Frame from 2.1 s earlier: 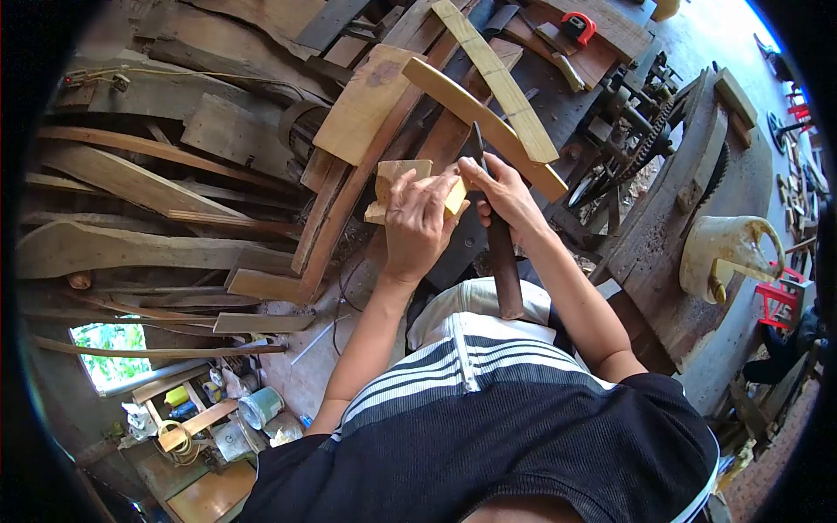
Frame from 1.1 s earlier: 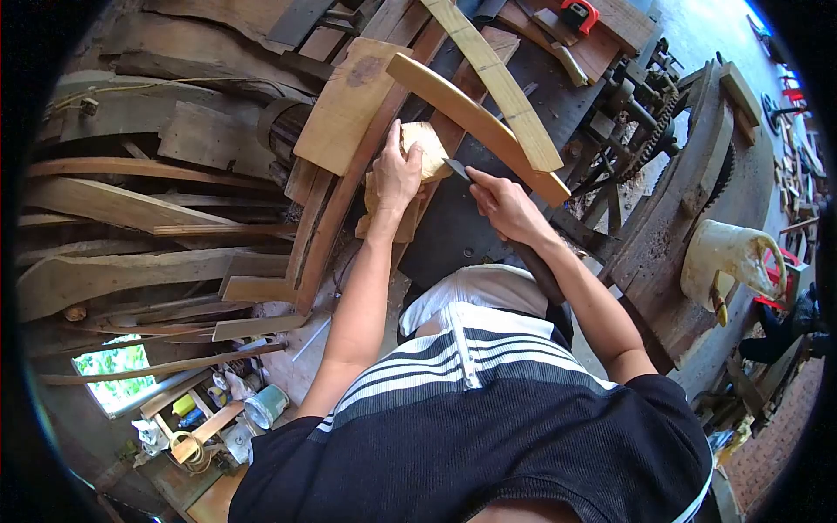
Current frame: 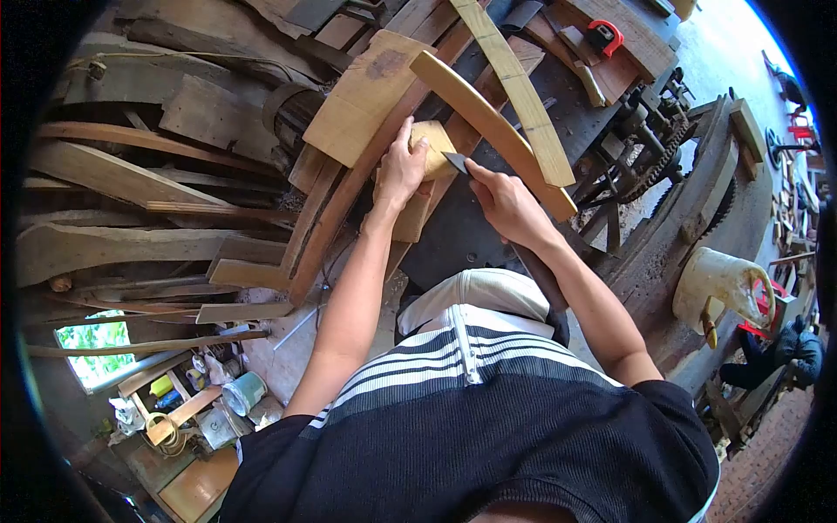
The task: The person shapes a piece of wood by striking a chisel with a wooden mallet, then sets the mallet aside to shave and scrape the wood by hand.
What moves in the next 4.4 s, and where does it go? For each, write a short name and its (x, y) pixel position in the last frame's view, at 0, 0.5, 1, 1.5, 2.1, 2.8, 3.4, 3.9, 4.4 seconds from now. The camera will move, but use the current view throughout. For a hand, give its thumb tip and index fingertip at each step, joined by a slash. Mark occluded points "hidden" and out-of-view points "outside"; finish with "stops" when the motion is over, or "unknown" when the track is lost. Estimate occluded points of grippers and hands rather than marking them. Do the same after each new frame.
small yellow wood block: (428, 149) (434, 162) (435, 159) (437, 159) stops
carving blade with long dark wooden handle: (517, 235) (517, 245) (519, 247) (509, 233) (505, 225) (508, 225) (508, 227) (515, 238) (508, 209)
left hand: (422, 140)/(406, 116) (425, 145)/(422, 130) stops
right hand: (475, 184)/(466, 166) (480, 197)/(473, 176) (481, 188)/(471, 168) (476, 181)/(471, 169) (474, 177)/(469, 156) (475, 175)/(469, 156) (474, 178)/(469, 159) (473, 180)/(467, 160) (468, 162)/(463, 146)

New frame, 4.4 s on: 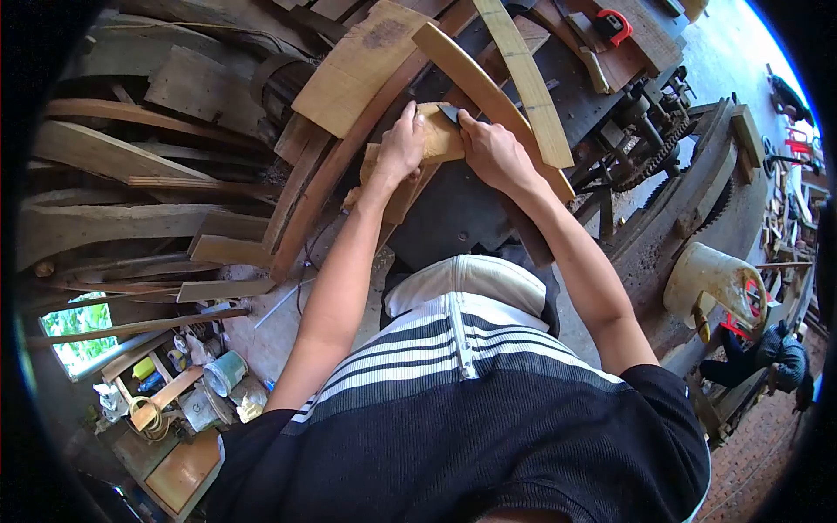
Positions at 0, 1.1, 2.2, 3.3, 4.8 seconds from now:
carving blade with long dark wooden handle: (505, 187) (510, 198) (499, 170) (518, 216) (514, 218)
right hand: (466, 136)/(461, 120) (467, 136)/(461, 120) (460, 127)/(451, 107) (479, 161)/(473, 139) (478, 166)/(474, 142)

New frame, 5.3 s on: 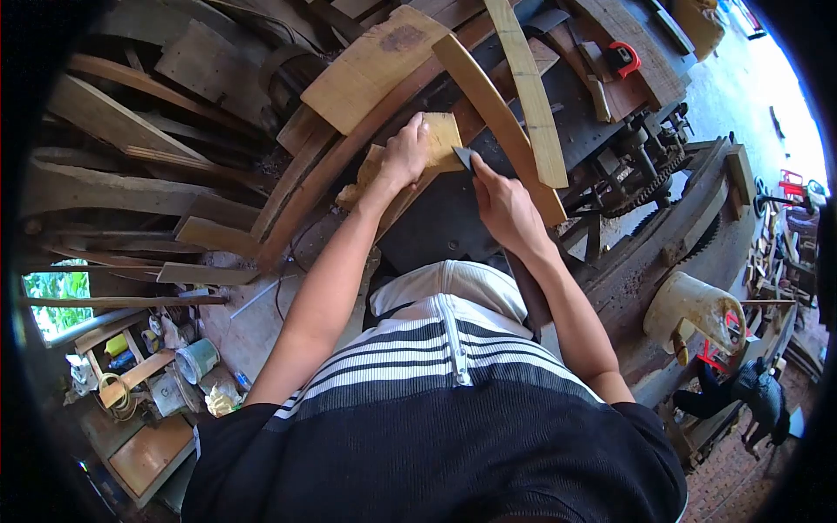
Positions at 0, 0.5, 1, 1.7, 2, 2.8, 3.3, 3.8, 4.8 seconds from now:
carving blade with long dark wooden handle: (510, 241) (503, 216) (510, 238) (509, 224) (509, 227) (500, 196) (504, 208) (518, 246) (509, 242)
right hand: (478, 181)/(476, 159) (471, 168)/(468, 141) (475, 178)/(471, 155) (477, 167)/(476, 147) (477, 169)/(471, 149) (470, 144)/(462, 128) (469, 152)/(467, 134) (482, 183)/(472, 162) (479, 174)/(474, 151)

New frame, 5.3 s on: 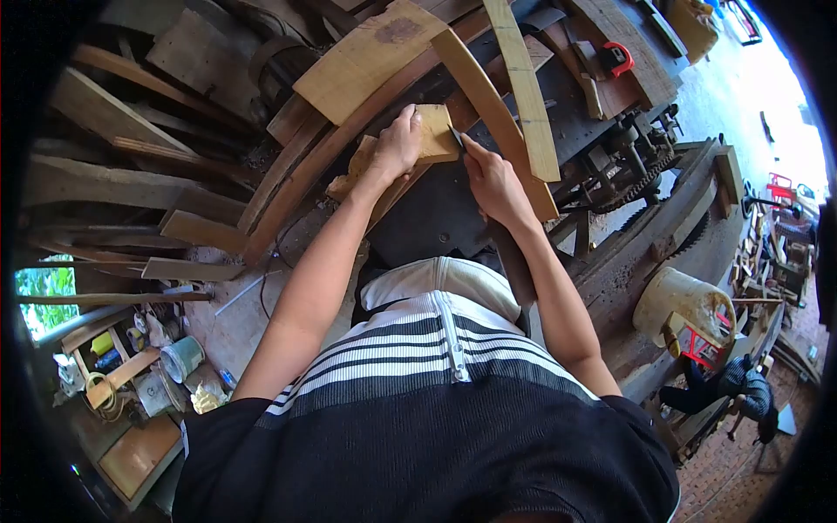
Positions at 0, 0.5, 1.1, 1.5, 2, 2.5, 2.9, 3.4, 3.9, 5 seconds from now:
small yellow wood block: (433, 133) (431, 134) (431, 135) (431, 136) (433, 136) (433, 136) (433, 140) (433, 128) (432, 138) (439, 152)
carving blade with long dark wooden handle: (498, 217) (503, 237) (495, 210) (496, 215) (498, 205) (495, 198) (504, 172) (511, 200) (504, 195) (498, 161)
left hand: (418, 114)/(410, 112) (416, 113)/(410, 105) (416, 115)/(410, 107) (416, 113)/(410, 106) (419, 114)/(414, 107) (417, 114)/(411, 106) (422, 117)/(416, 108) (416, 124)/(385, 100) (438, 156)/(407, 136) (472, 185)/(431, 103)
right hand: (472, 161)/(463, 140) (471, 171)/(465, 146) (469, 153)/(461, 130) (468, 149)/(460, 127) (466, 145)/(458, 126) (462, 132)/(454, 114) (467, 127)/(459, 118) (483, 136)/(480, 147) (482, 119)/(469, 133) (449, 122)/(445, 112)

